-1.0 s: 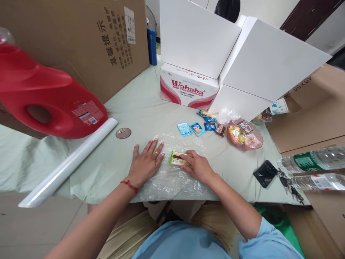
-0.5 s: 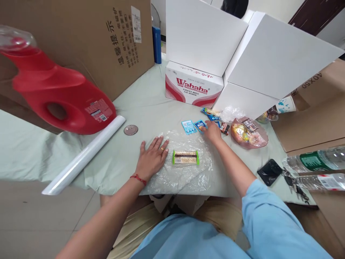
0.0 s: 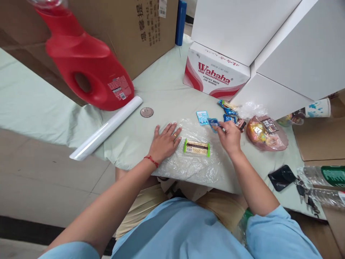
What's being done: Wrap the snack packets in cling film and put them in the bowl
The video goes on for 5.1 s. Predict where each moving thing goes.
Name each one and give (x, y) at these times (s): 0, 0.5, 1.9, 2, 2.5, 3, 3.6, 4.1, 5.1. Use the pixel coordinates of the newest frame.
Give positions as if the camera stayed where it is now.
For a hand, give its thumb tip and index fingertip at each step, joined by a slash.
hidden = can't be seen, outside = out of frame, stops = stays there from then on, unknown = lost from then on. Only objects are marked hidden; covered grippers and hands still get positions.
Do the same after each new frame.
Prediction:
blue snack packet: (214, 124) (195, 146) (192, 146) (192, 146) (197, 146) stops
clear cling film sheet: (191, 153) (191, 153) (191, 153) (191, 153) (191, 153) (191, 153) (197, 146) (195, 143) (193, 141)
left hand: (180, 138)/(182, 128) (180, 138)/(182, 128) (180, 138)/(182, 127) (179, 137)/(181, 127) (166, 156)/(176, 146) (168, 156)/(179, 149) (169, 146)/(169, 147) (165, 138)/(164, 140) (173, 149)/(171, 134)
right hand: (217, 127)/(215, 124) (193, 155)/(191, 142) (192, 153)/(188, 140) (192, 153)/(190, 139) (214, 182)/(210, 173) (216, 172)/(211, 171) (223, 165)/(221, 165) (216, 139)/(217, 141) (215, 139)/(214, 140)

